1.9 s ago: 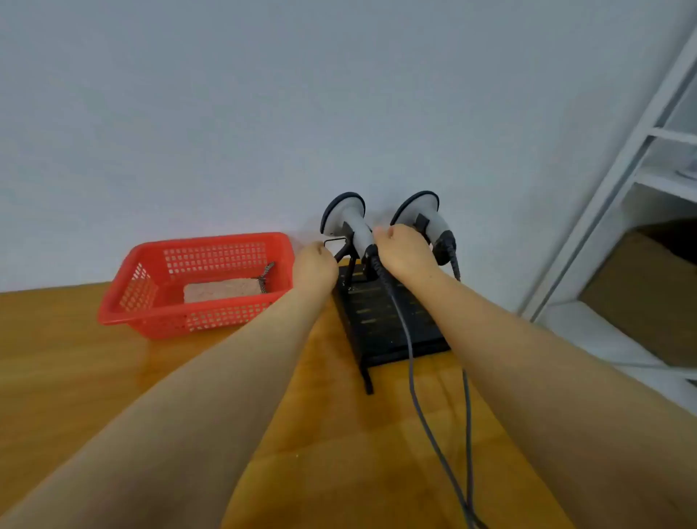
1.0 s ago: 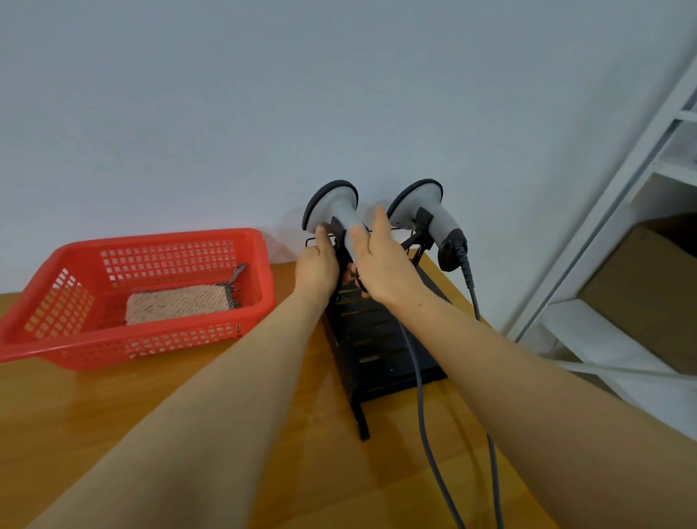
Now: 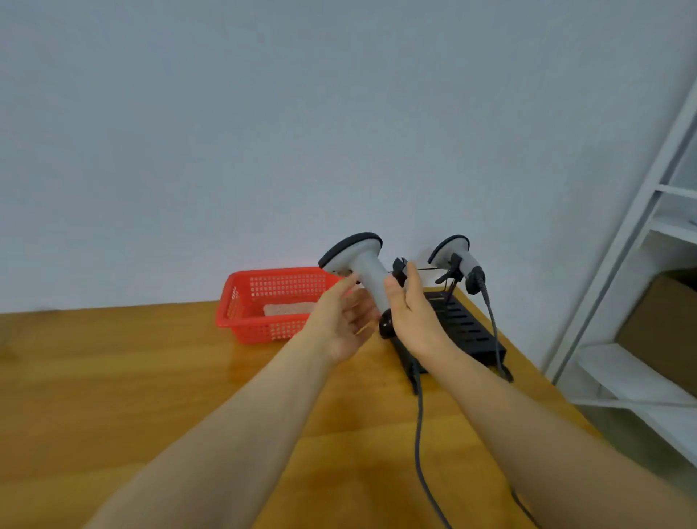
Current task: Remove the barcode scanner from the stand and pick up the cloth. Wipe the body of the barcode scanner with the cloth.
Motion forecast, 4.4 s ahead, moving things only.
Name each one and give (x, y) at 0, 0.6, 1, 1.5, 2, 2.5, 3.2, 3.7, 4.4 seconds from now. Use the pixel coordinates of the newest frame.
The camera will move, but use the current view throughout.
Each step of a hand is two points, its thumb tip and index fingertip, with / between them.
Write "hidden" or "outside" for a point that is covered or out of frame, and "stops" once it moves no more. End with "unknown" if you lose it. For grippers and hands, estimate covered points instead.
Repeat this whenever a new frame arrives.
gray corded barcode scanner: (367, 268) (250, 334) (260, 339) (270, 339) (257, 331) (282, 333) (339, 348) (345, 351) (378, 357)
pink cloth with checkered trim: (288, 310) (288, 310) (288, 310) (280, 309) (301, 285) (338, 428) stops
left hand: (364, 277)/(377, 292) (261, 338)/(269, 342) (275, 342)/(273, 348) (284, 343)/(284, 352) (274, 337)/(272, 344) (298, 340)/(298, 343) (206, 311)/(278, 316) (203, 302)/(269, 314) (293, 333)/(309, 351)
right hand: (390, 274)/(409, 254) (310, 298)/(310, 310) (310, 301)/(303, 304) (304, 315)/(295, 323) (305, 266)/(307, 264) (287, 302)/(284, 357) (324, 380)/(332, 377) (319, 390)/(336, 378) (350, 388)/(360, 382)

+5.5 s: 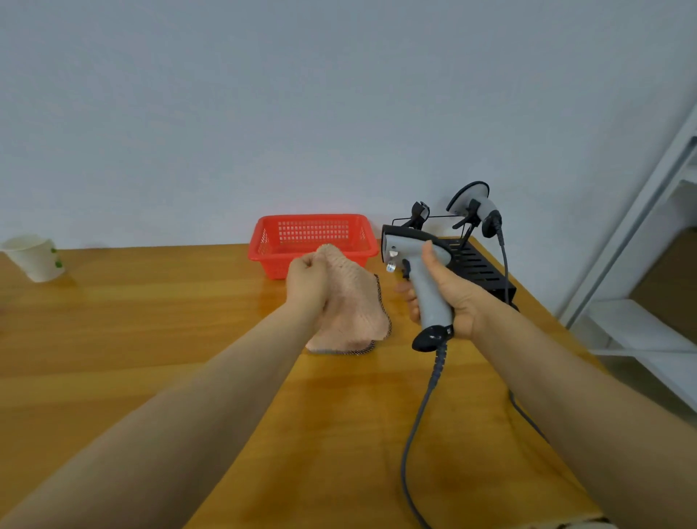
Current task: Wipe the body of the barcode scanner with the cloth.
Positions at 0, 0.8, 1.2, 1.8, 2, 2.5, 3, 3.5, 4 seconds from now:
gray corded barcode scanner: (421, 268) (427, 269) (424, 268) (428, 260) (433, 254) (418, 239) (416, 236) (406, 241) (410, 238)
pink cloth with checkered trim: (348, 304) (392, 341) (388, 345) (398, 345) (397, 353) (406, 355) (391, 355) stops
left hand: (319, 255)/(334, 261) (414, 258)/(414, 306) (405, 263)/(404, 314) (413, 273)/(419, 308) (419, 302)/(424, 314) (413, 291)/(416, 314) (384, 298)/(401, 309) (388, 313)/(398, 316) (386, 308)/(400, 303)
right hand: (420, 241)/(395, 285) (427, 235)/(400, 278) (429, 227)/(412, 274) (428, 226)/(416, 267) (444, 220)/(431, 261) (428, 210)/(421, 252) (425, 205)/(414, 248) (416, 210)/(405, 241) (420, 212)/(409, 250)

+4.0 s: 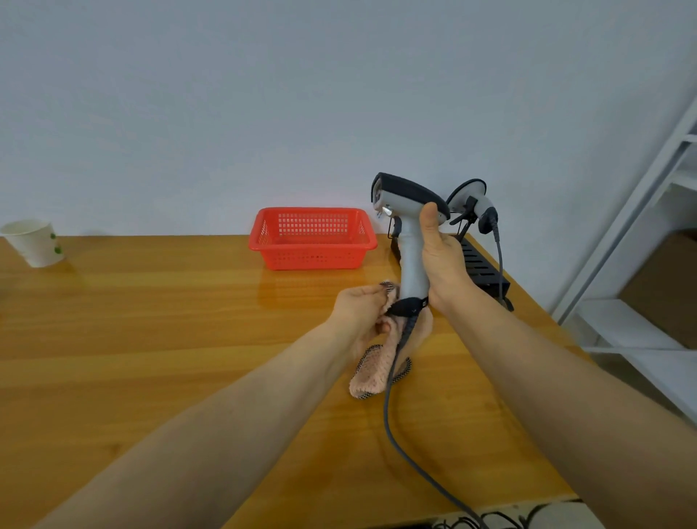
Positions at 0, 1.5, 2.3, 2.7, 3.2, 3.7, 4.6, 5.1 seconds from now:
gray corded barcode scanner: (411, 229) (401, 253) (396, 254) (327, 277) (314, 284) (333, 285) (347, 278) (352, 284)
pink cloth with checkered trim: (387, 345) (408, 305) (355, 355) (355, 355) (369, 289) (353, 284) (395, 298) (392, 318)
left hand: (385, 298)/(398, 292) (396, 312)/(410, 291) (363, 280)/(364, 269) (328, 273)/(329, 276) (316, 279)/(323, 284) (336, 282)/(341, 279) (342, 269)/(352, 275) (348, 272)/(361, 280)
right hand: (421, 203)/(409, 241) (415, 214)/(385, 250) (406, 214)/(381, 250) (363, 260)/(351, 277) (362, 277)/(362, 277) (338, 266)/(340, 273) (394, 265)/(381, 286) (391, 283)/(381, 301)

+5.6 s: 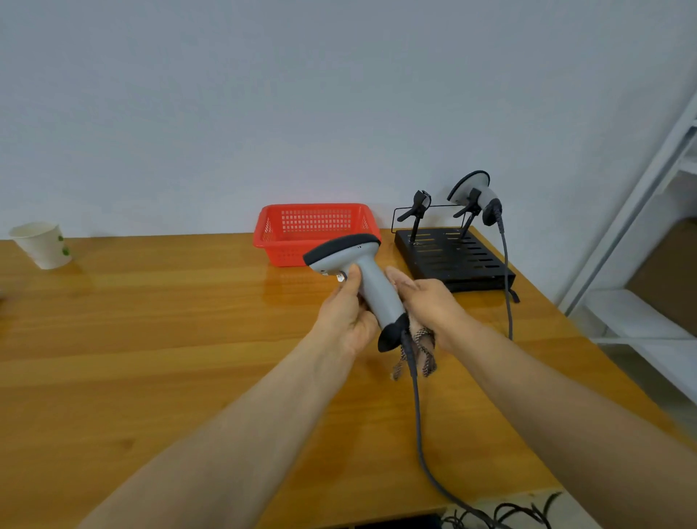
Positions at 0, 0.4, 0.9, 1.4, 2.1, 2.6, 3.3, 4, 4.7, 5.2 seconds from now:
gray corded barcode scanner: (365, 275) (353, 287) (333, 279) (341, 278) (333, 277) (329, 270) (336, 264) (373, 259) (366, 274) (315, 297)
pink cloth with checkered trim: (417, 333) (384, 294) (408, 300) (400, 267) (437, 355) (409, 363) (407, 344) (438, 329) (414, 344) (417, 349)
left hand: (360, 265)/(374, 275) (360, 241)/(394, 265) (335, 237)/(361, 269) (338, 240)/(362, 262) (344, 243)/(351, 261) (360, 270)/(351, 274) (366, 246)/(359, 271) (412, 319)/(402, 248) (377, 297)/(373, 280) (348, 288)/(343, 291)
right hand: (396, 279)/(390, 297) (364, 270)/(354, 267) (387, 266)/(377, 263) (383, 237)/(383, 227) (362, 351)/(386, 322) (355, 319)/(384, 331) (345, 302)/(353, 316) (389, 268)/(375, 290) (361, 295)/(369, 316) (373, 292)/(374, 287)

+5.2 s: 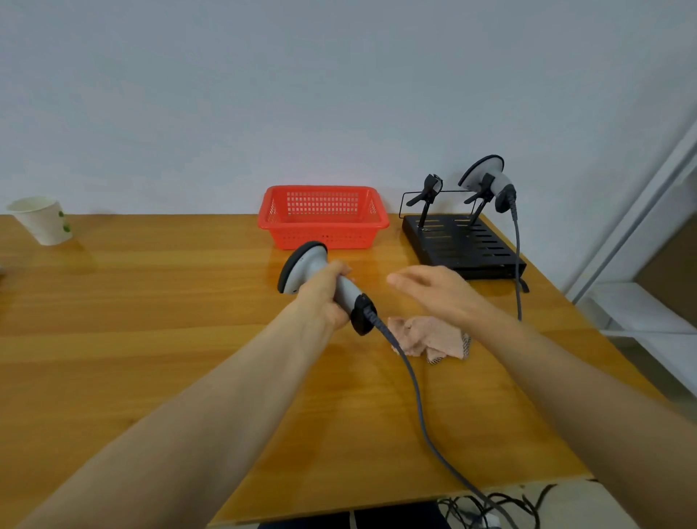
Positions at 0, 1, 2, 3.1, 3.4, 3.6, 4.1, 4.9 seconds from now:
gray corded barcode scanner: (323, 281) (329, 286) (365, 276) (341, 272) (350, 275) (355, 277) (365, 270) (365, 275)
pink cloth with checkered trim: (429, 337) (429, 337) (393, 282) (406, 299) (394, 307) (401, 297) (394, 284) (396, 289)
left hand: (357, 274)/(352, 276) (353, 271)/(348, 282) (351, 235)/(402, 266) (357, 262)/(365, 261) (354, 244)/(377, 269) (357, 248)/(373, 269) (367, 250)/(372, 279) (361, 257)/(370, 281)
right hand: (384, 278)/(385, 274) (409, 303)/(415, 287) (384, 275)/(382, 265) (405, 286)/(397, 295) (370, 286)/(381, 293) (376, 266)/(378, 262) (375, 245)/(376, 253) (372, 258)/(379, 257)

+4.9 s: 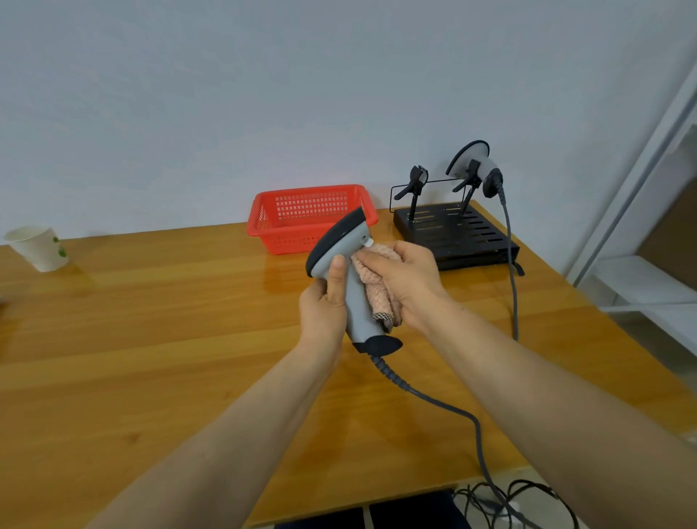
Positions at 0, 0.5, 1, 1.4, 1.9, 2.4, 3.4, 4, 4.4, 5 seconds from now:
gray corded barcode scanner: (350, 273) (353, 276) (346, 280) (344, 282) (343, 290) (332, 287) (338, 322) stops
pink cloth with checkered trim: (378, 284) (382, 291) (380, 297) (387, 302) (371, 315) (412, 290) (395, 325) (383, 322) (389, 322) (394, 314)
left hand: (344, 255)/(356, 278) (346, 258)/(358, 284) (341, 257)/(345, 290) (338, 263)/(349, 290) (334, 264)/(332, 277) (309, 262)/(347, 284) (314, 276)/(363, 306) (315, 271)/(358, 301) (315, 272)/(361, 303) (318, 273)/(360, 308)
right hand: (355, 255)/(362, 253) (363, 257)/(369, 260) (357, 269)/(366, 262) (360, 274)/(368, 264) (350, 294)/(358, 281) (397, 269)/(389, 253) (363, 271)/(364, 272) (365, 276)/(356, 281) (373, 287)/(359, 282) (400, 285)/(389, 280)

